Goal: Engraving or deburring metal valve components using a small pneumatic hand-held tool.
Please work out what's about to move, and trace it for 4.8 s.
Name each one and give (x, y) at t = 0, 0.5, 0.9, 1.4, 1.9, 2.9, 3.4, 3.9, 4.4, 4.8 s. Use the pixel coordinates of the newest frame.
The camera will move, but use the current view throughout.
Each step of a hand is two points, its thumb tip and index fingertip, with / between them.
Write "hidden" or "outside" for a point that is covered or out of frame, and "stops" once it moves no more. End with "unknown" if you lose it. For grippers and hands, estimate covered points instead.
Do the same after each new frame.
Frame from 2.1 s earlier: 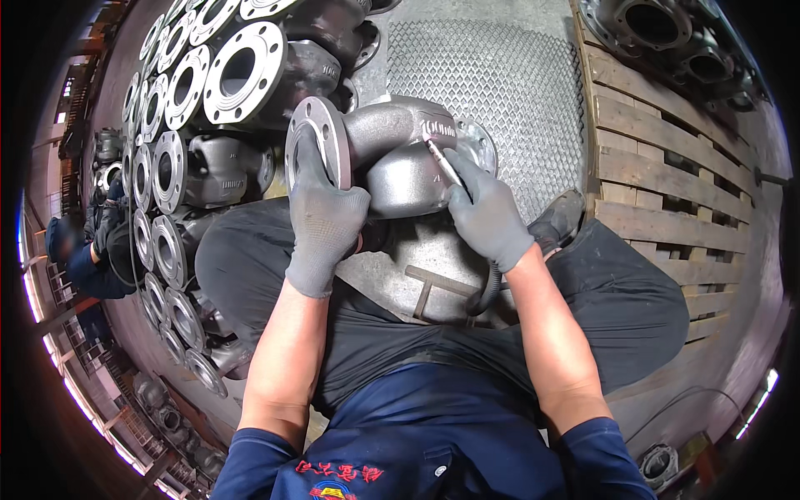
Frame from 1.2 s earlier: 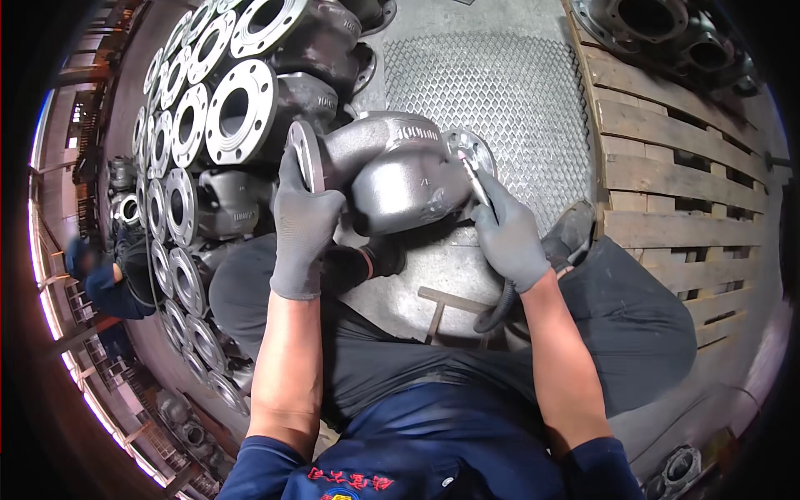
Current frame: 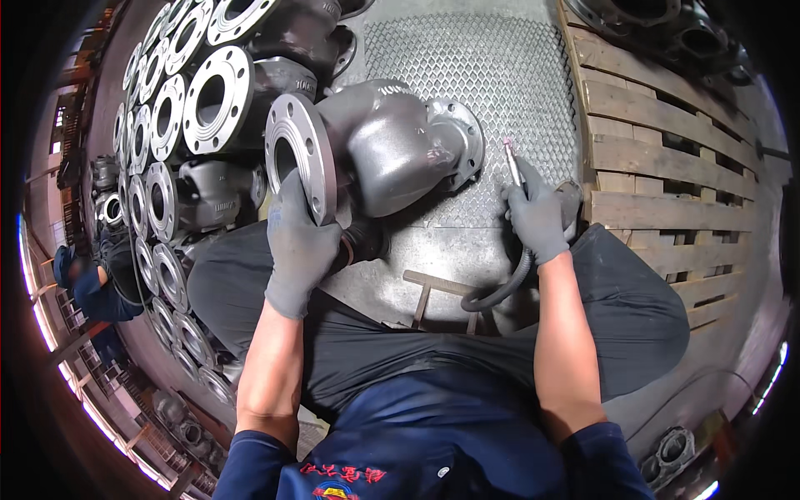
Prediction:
flanged cast metal valve body: (375, 147) (363, 176) (361, 175) (370, 152) (377, 136) (369, 119) (377, 115) (398, 117) (381, 114) (346, 191)
pneumatic pencil grinder with hose: (515, 171) (456, 188) (438, 190) (501, 161) (483, 169) (479, 165) (555, 133) (699, 199) (638, 159) (641, 154)
left hand: (323, 220)/(302, 170) (298, 238)/(284, 196) (297, 238)/(281, 194) (321, 185)/(298, 154) (323, 202)/(296, 143) (359, 138)/(331, 125) (354, 152)/(306, 113) (365, 160)/(359, 95) (350, 155)/(384, 117) (393, 231)/(346, 185)
right hand: (511, 187)/(513, 163) (467, 206)/(459, 174) (448, 215)/(444, 178) (498, 184)/(499, 153) (486, 193)/(483, 163) (481, 188)/(481, 159) (549, 166)/(555, 131) (671, 244)/(689, 189) (624, 209)/(640, 156) (629, 189)/(638, 151)

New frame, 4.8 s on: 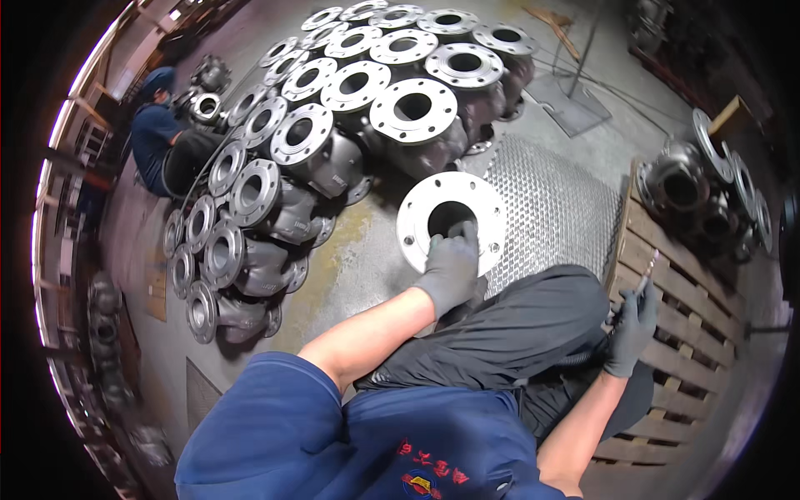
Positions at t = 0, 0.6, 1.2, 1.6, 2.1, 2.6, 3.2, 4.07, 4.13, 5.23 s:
flanged cast metal valve body: (450, 231) (381, 205) (362, 200) (366, 188) stops
pneumatic pencil grinder with hose: (645, 278) (641, 273) (623, 266) (621, 275) (601, 269) (626, 262) (629, 216) (613, 158) (608, 151) (534, 172)
flanged cast metal valve body: (681, 179) (681, 179) (681, 179) (681, 179) (681, 179) (681, 179) (681, 179) (683, 174) (681, 179) (581, 220)
folded brown cardboard strip: (725, 119) (725, 119) (725, 119) (725, 119) (725, 119) (725, 119) (725, 119) (736, 142) (733, 160) (611, 216)
left hand: (470, 274)/(461, 225) (406, 238)/(386, 205) (368, 221)/(358, 191) (380, 187)/(363, 171) (370, 183)/(360, 163) (457, 181)/(437, 141) (624, 257)/(618, 254) (621, 188)/(611, 194) (617, 183)/(613, 188) (541, 193)/(531, 198)
right hand: (632, 296)/(644, 277) (628, 290)/(640, 272) (613, 283)/(626, 266) (610, 296)/(622, 275) (593, 291)/(607, 268) (609, 269)/(611, 249) (680, 247)/(688, 235) (705, 186)/(706, 173) (698, 199)/(700, 185) (598, 227)/(595, 209)

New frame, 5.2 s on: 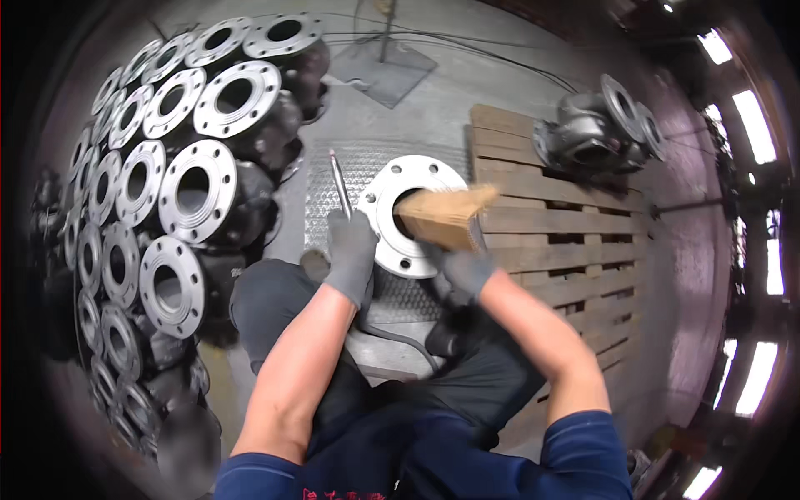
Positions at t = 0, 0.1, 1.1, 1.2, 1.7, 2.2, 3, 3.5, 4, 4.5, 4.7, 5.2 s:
pneumatic pencil grinder with hose: (342, 190) (310, 201) (370, 167) (371, 167) (167, 227) (128, 255) (130, 239) (470, 257) (483, 250) (507, 249) (528, 244) (500, 226)
flanged cast metal valve body: (415, 222) (391, 232) (357, 263) (357, 263) (357, 263) (357, 263) (357, 263) (357, 263) (381, 238) (416, 245) (415, 243) (415, 238)
folded brown cardboard strip: (446, 215) (388, 233) (448, 208) (499, 186) (184, 24) (108, 157) (110, 204) stops
left hand: (359, 214)/(352, 218) (333, 221)/(331, 223) (405, 211)/(406, 210) (396, 208)/(397, 205) (196, 254)/(213, 243) (148, 273)/(158, 262) (149, 258)/(163, 237) (445, 290)/(443, 260) (324, 211)/(312, 216) (414, 203)/(405, 211) (441, 195)/(432, 204) (442, 184)/(431, 196)
right hand: (436, 225)/(426, 206) (408, 255)/(398, 238) (445, 223)/(451, 200) (507, 190)/(513, 170) outside (99, 138)/(105, 124) (197, 140)/(205, 104) (427, 301)/(427, 264) (471, 277)/(462, 267) (489, 267)/(491, 252) (514, 266)/(524, 244) (521, 243)/(493, 221)

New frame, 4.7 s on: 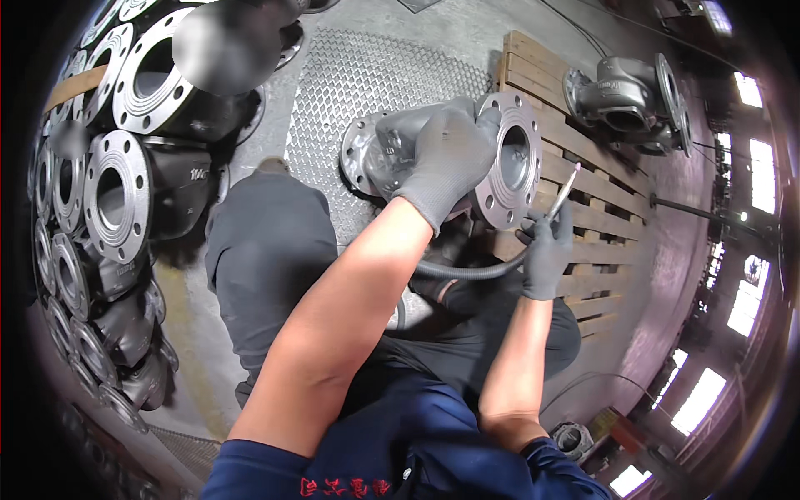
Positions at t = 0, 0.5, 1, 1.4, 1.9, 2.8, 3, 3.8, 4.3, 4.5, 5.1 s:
pneumatic pencil grinder with hose: (561, 197) (546, 168) (535, 157) (569, 164) (569, 162) (529, 163) (507, 155) (407, 137) (405, 207) (396, 219) (407, 187)
flanged cast metal valve body: (444, 159) (444, 153) (448, 149) (447, 118) (433, 92) (421, 170) (408, 155) (321, 180) (312, 180) (314, 170) (307, 141)
left hand: (494, 110)/(474, 120) (497, 98)/(474, 110) (485, 95)/(463, 106) (430, 43)/(416, 53) (420, 8)/(414, 23) (364, 138)/(360, 147) (348, 143)/(347, 157) (296, 223)/(268, 158) (262, 233)/(243, 185) (265, 218)/(249, 174) (235, 156)/(230, 127)
right hand: (542, 217)/(554, 196) (565, 195)/(539, 160) (550, 184)/(524, 154) (568, 202)/(567, 162) (571, 197)/(570, 157) (517, 176)/(513, 166) (492, 167)/(487, 171) (394, 160)/(387, 157) (404, 229)/(394, 205) (400, 242)/(396, 215) (408, 203)/(408, 183)

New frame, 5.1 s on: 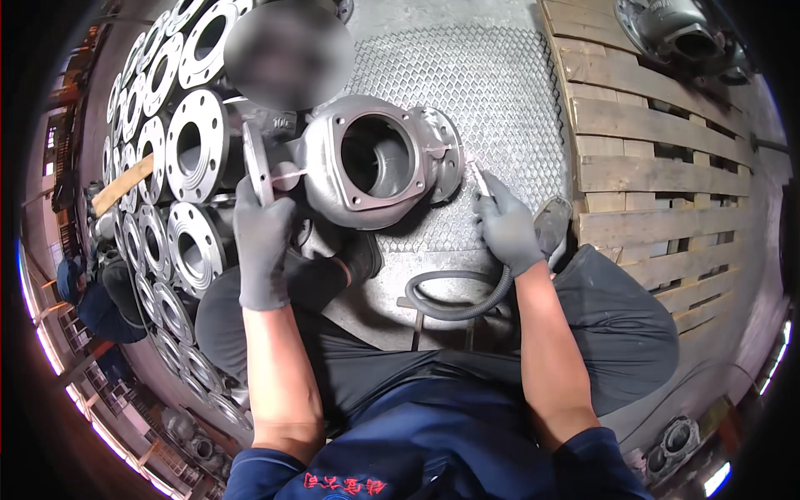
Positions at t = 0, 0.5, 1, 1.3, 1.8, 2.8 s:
pneumatic pencil grinder with hose: (480, 181) (444, 185) (446, 183) (445, 187) (481, 182) (470, 200)
flanged cast metal valve body: (356, 162) (358, 163) (360, 160) (359, 161) (367, 167) (358, 217)
left hand: (283, 200)/(275, 174) (275, 203)/(268, 182) (278, 200)/(270, 178) (281, 200)/(274, 174) (320, 239)/(284, 175) (302, 276)/(284, 238)
right hand: (483, 200)/(481, 177) (450, 197)/(446, 174) (452, 197)/(448, 172) (450, 203)/(446, 175) (481, 201)/(481, 174) (475, 220)/(472, 195)

